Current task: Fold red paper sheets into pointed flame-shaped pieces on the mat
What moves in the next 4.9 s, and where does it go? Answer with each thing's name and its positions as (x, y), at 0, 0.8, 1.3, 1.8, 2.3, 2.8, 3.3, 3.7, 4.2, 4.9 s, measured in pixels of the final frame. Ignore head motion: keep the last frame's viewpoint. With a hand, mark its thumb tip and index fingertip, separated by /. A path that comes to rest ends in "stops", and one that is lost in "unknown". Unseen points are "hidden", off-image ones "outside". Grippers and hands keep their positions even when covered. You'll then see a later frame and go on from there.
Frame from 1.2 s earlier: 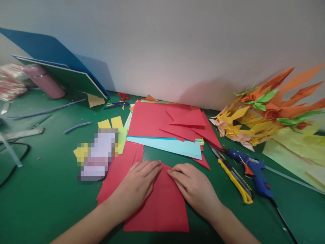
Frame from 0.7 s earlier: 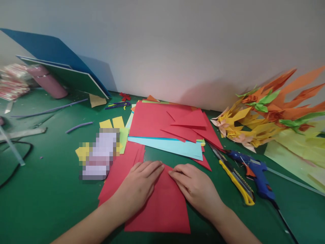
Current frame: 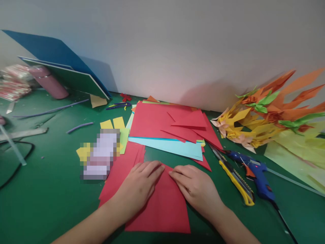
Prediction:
left hand: (152, 178)/(164, 170) (150, 177)/(165, 169) (148, 179)/(164, 169) (148, 180)/(163, 170) (150, 178)/(162, 169) (150, 178)/(162, 168) (152, 177)/(165, 168) (151, 178)/(164, 169) (150, 176)/(161, 166) (157, 184)/(160, 171)
right hand: (176, 176)/(168, 176) (174, 172)/(162, 161) (171, 171)/(159, 162) (171, 171)/(158, 161) (170, 170)/(161, 163) (172, 170)/(165, 167) (181, 170)/(176, 174) (171, 172)/(172, 170) (171, 173)/(169, 175) (169, 177)/(160, 173)

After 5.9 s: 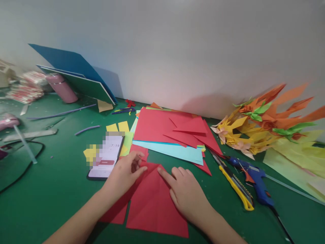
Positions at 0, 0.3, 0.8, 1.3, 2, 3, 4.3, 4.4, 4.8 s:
left hand: (143, 166)/(144, 160) (143, 167)/(145, 163) (144, 167)/(146, 169) (146, 170)/(148, 178) (144, 174)/(147, 180) (144, 176)/(147, 182) (146, 174)/(140, 186) (147, 174)/(142, 184) (147, 174)/(144, 174)
right hand: (172, 184)/(158, 170) (172, 185)/(156, 177) (175, 186)/(156, 172) (176, 186)/(156, 171) (177, 186)/(156, 173) (176, 186)/(156, 171) (177, 186)/(157, 172) (177, 186)/(157, 174) (178, 187)/(159, 179)

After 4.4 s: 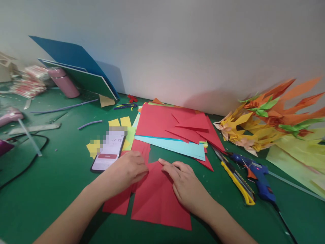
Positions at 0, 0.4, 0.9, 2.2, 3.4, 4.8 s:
creased red paper square: (161, 193) (160, 193) (161, 194) (167, 198) (177, 185) (155, 170)
left hand: (149, 168)/(144, 177) (149, 168)/(145, 168) (154, 180)/(158, 179) (160, 178)/(157, 183) (149, 177)/(161, 180) (150, 178)/(153, 187)
right hand: (178, 180)/(159, 168) (178, 181)/(160, 173) (178, 181)/(159, 167) (166, 179)/(157, 167) (155, 197)/(158, 176) (172, 186)/(165, 190)

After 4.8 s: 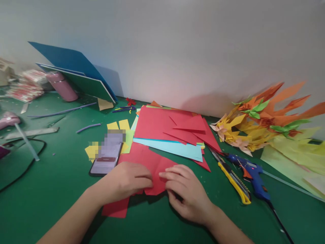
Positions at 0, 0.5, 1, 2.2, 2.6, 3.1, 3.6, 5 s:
creased red paper square: (154, 172) (158, 183) (160, 185) (160, 189) stops
left hand: (149, 181)/(152, 189) (168, 218)/(163, 198) (168, 196)/(169, 198) (168, 195)/(162, 164) (169, 195)/(163, 165) (171, 194)/(163, 169) (171, 194)/(161, 167) (161, 181)/(161, 171)
right hand: (170, 188)/(164, 192) (175, 169)/(172, 158) (177, 165)/(173, 162) (167, 182)/(160, 183) (166, 182)/(158, 183) (165, 186)/(158, 186) stops

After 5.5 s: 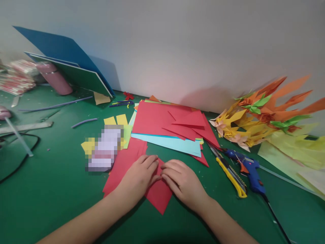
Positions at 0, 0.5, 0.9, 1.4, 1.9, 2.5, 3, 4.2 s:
left hand: (159, 172)/(159, 167) (152, 167)/(160, 166) (153, 167)/(160, 169) (157, 166)/(157, 171) (157, 168)/(155, 171) (156, 167)/(155, 173) (146, 156)/(142, 153) (158, 173)/(157, 179)
right hand: (164, 174)/(158, 178) (165, 176)/(156, 173) (165, 177)/(154, 174) (164, 174)/(157, 174) (173, 168)/(171, 177) (166, 165)/(160, 169) (163, 168)/(156, 166) (164, 175)/(156, 172)

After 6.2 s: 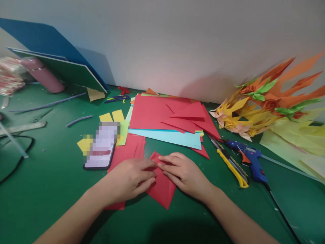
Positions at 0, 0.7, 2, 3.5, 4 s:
left hand: (154, 177)/(156, 181) (155, 178)/(154, 181) (151, 168)/(155, 160) (144, 171)/(158, 157) (149, 184)/(149, 178)
right hand: (164, 170)/(156, 166) (164, 171)/(157, 167) (165, 174)/(156, 172) (165, 174)/(155, 173) (160, 177)/(155, 162)

